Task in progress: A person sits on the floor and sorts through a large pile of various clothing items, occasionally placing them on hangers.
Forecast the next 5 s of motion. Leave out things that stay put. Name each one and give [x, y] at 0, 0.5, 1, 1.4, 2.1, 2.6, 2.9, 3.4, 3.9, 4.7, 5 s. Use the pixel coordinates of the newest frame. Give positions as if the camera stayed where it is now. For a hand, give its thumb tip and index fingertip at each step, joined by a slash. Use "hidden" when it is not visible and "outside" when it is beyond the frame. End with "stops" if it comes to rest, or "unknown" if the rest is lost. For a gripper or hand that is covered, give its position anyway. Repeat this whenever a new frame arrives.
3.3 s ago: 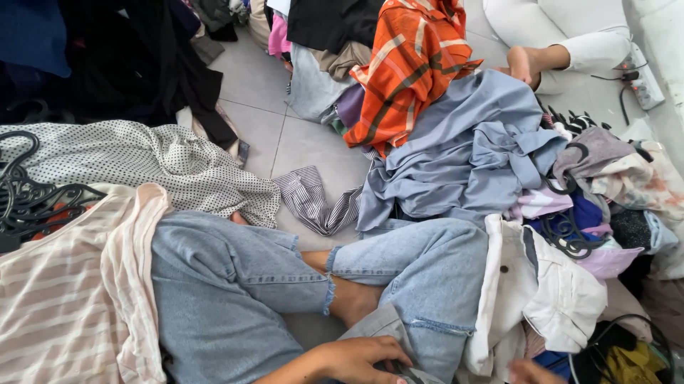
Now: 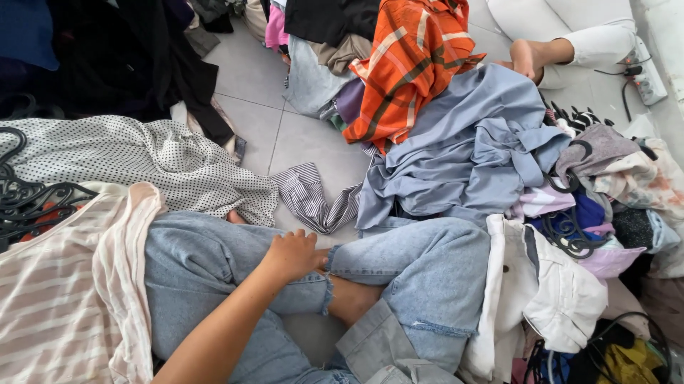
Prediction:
orange plaid shirt: [408, 67] [408, 67] [408, 67] [408, 67] [415, 47] [376, 127] [367, 142] [352, 141] [317, 161] [287, 152] [290, 163]
left hand: [327, 259]/[309, 243] [326, 262]/[310, 246] [326, 263]/[311, 247] [328, 232]/[312, 218] [322, 166]/[313, 161] [311, 158]/[308, 163] [301, 180]/[312, 177] [286, 129]/[272, 114] [294, 159]/[297, 130] [272, 182]/[265, 153] [281, 167]/[270, 130]

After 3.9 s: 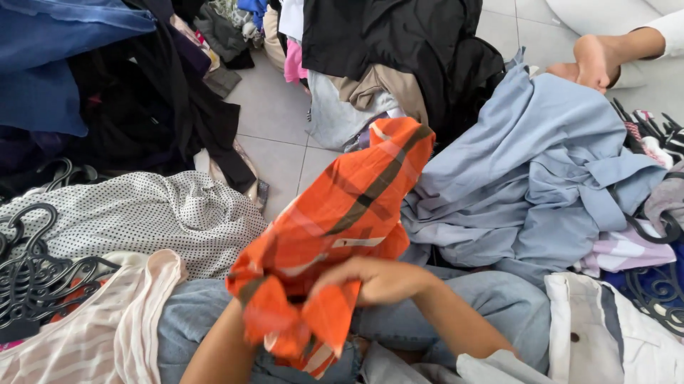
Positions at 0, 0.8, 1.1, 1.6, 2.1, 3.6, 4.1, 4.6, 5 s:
orange plaid shirt: [331, 235] [305, 206] [306, 224] [316, 222] [335, 200] [314, 228] [318, 234] [329, 243] [333, 243]
left hand: [312, 217]/[315, 178] [294, 227]/[287, 193] [301, 218]/[288, 177] [296, 223]/[275, 178] [298, 189]/[257, 153] [340, 282]/[349, 272] [351, 232]/[351, 213] [367, 261]/[377, 260] [365, 249]/[372, 248]
right hand: [335, 311]/[309, 317] [383, 208]/[385, 177] [390, 242]/[377, 210] [371, 215]/[372, 210] [390, 200]/[389, 205] [368, 207]/[352, 178] [374, 221]/[363, 217] [381, 276]/[379, 260] [381, 247]/[377, 247]

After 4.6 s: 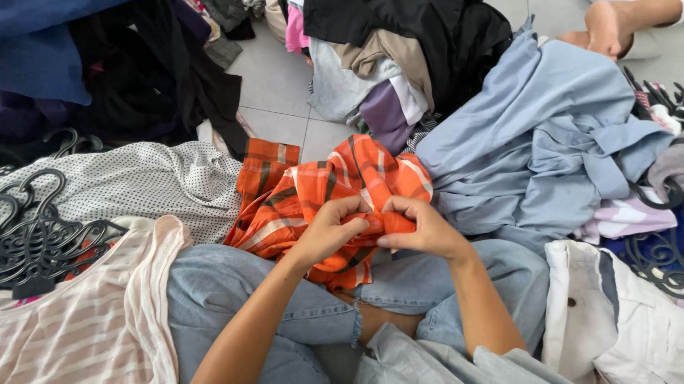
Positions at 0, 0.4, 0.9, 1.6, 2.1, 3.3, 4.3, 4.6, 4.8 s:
left hand: [364, 223]/[374, 222] [361, 210]/[369, 209] [361, 203]/[367, 210] [357, 196]/[363, 205] [366, 207]/[365, 194] [359, 204]/[345, 185] [365, 213]/[366, 208] stops
right hand: [377, 238]/[377, 223] [378, 210]/[375, 211] [364, 215]/[366, 211] [362, 205]/[365, 208] [364, 195]/[362, 201] [359, 224]/[356, 218] [370, 208]/[369, 203] [358, 205]/[360, 200] [363, 196]/[363, 195]

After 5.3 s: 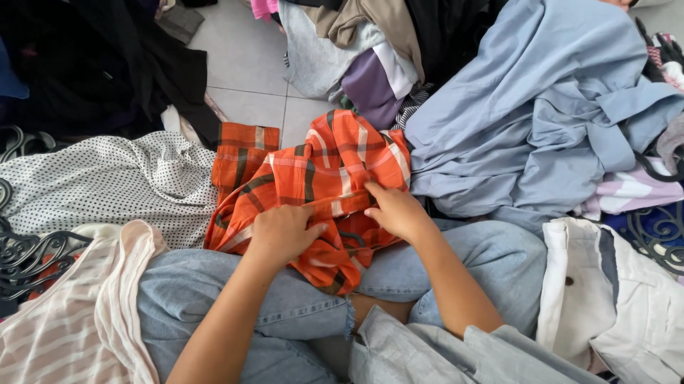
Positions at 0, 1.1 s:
left hand: [324, 231]/[308, 228] [319, 218]/[322, 212]
right hand: [367, 213]/[368, 197] [359, 184]/[348, 183]

